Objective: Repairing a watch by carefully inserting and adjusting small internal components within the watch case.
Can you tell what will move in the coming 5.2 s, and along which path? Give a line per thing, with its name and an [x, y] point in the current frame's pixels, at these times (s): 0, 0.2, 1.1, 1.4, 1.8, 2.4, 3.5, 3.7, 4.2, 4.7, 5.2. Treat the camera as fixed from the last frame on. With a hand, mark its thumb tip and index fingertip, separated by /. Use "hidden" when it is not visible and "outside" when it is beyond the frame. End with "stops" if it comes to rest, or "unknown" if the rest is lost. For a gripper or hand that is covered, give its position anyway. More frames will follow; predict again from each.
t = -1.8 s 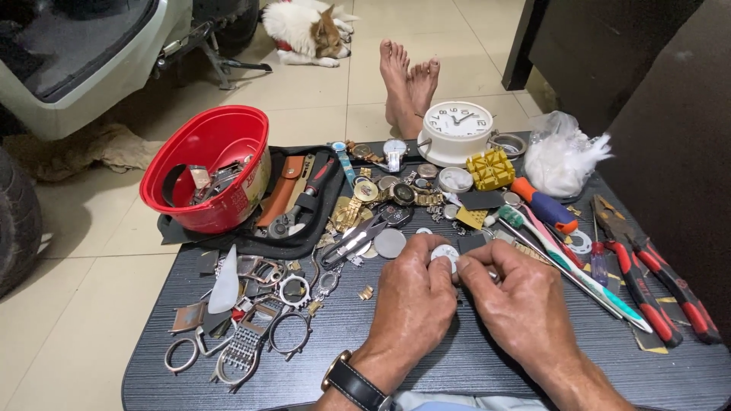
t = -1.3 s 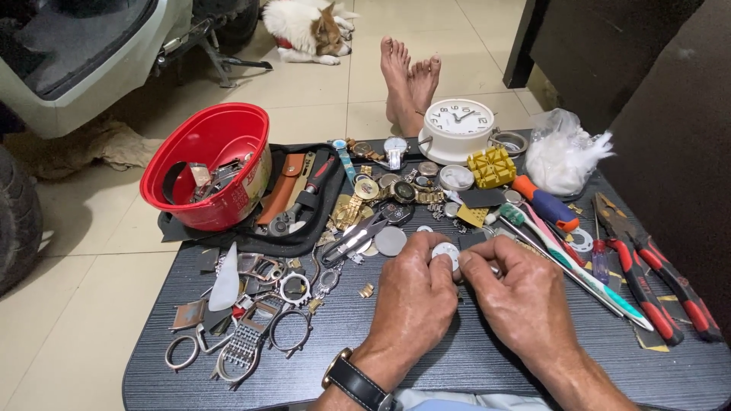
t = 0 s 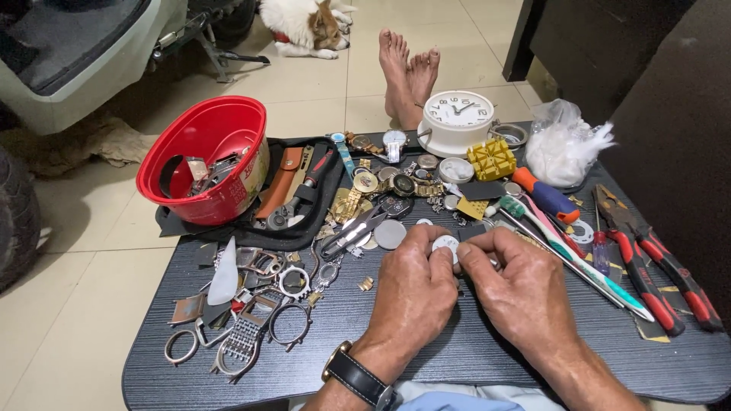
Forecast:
right hand: [465, 255]/[464, 261] [465, 256]/[464, 262] [467, 254]/[467, 264] [467, 255]/[466, 266] [464, 259]/[463, 268] [466, 255]/[465, 265] [472, 253]/[467, 257] [471, 253]/[468, 258] [482, 245]/[474, 250] [475, 252]/[469, 257] [472, 256]/[467, 262]

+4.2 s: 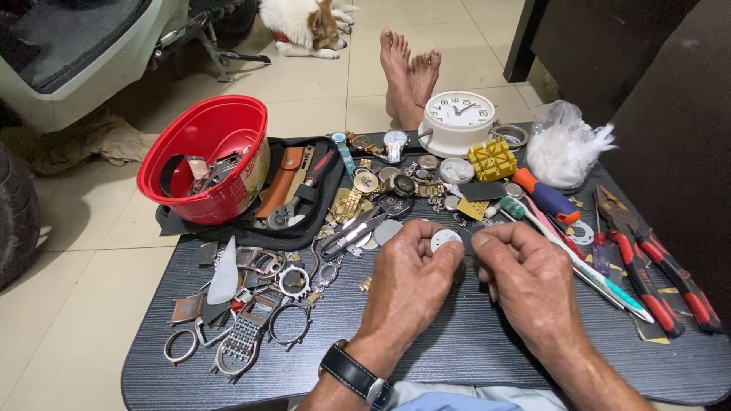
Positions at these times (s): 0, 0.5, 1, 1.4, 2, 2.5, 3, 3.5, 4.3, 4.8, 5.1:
left hand: [455, 250]/[448, 235] [456, 249]/[448, 232] [445, 245]/[450, 241] [444, 245]/[449, 241] [446, 245]/[447, 244] [450, 248]/[453, 249] [444, 245]/[448, 247] [446, 244]/[449, 244] [447, 245]/[452, 249] [447, 246]/[452, 252] [446, 244]/[445, 240]
right hand: [482, 244]/[474, 248] [475, 250]/[469, 256] stops

